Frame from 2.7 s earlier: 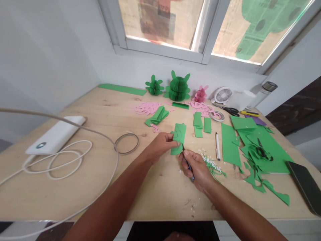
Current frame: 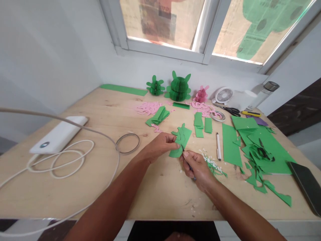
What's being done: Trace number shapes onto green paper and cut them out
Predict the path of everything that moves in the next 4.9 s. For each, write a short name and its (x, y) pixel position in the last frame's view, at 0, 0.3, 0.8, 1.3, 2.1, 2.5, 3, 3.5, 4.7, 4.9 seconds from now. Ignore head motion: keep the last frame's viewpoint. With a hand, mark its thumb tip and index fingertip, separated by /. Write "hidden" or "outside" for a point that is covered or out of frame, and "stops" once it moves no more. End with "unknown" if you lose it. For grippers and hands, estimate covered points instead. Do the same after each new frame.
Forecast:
left hand: (182, 147)/(179, 151) (182, 146)/(178, 150) (180, 145)/(172, 147) (181, 147)/(173, 149) (181, 148)/(176, 152) (180, 148)/(175, 152) (180, 146)/(174, 150) (183, 147)/(175, 149) (184, 143)/(179, 149) (185, 143)/(178, 148)
right hand: (183, 151)/(181, 162) (183, 150)/(182, 162) (183, 151)/(181, 162) (183, 151)/(181, 162) (182, 152)/(180, 162) (182, 152)/(181, 162) (182, 151)/(180, 161) (185, 149)/(188, 163) (188, 148)/(188, 160) (189, 148)/(188, 160)

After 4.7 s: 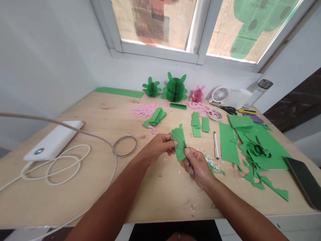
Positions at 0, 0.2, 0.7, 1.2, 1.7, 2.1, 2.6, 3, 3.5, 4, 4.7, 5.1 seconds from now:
left hand: (181, 144)/(176, 149) (181, 143)/(175, 149) (182, 142)/(176, 147) (183, 143)/(177, 148) (184, 144)/(180, 149) (185, 146)/(182, 145) stops

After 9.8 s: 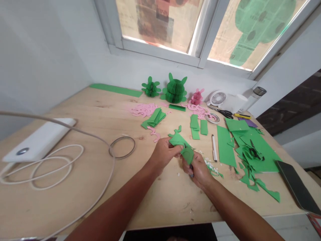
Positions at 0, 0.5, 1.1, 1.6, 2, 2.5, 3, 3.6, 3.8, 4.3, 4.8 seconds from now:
small green paper piece with traced outlines: (183, 145) (183, 146) (183, 147) (182, 148) (182, 148) (182, 148) (182, 148) (182, 149) (182, 149) (182, 151) (181, 152)

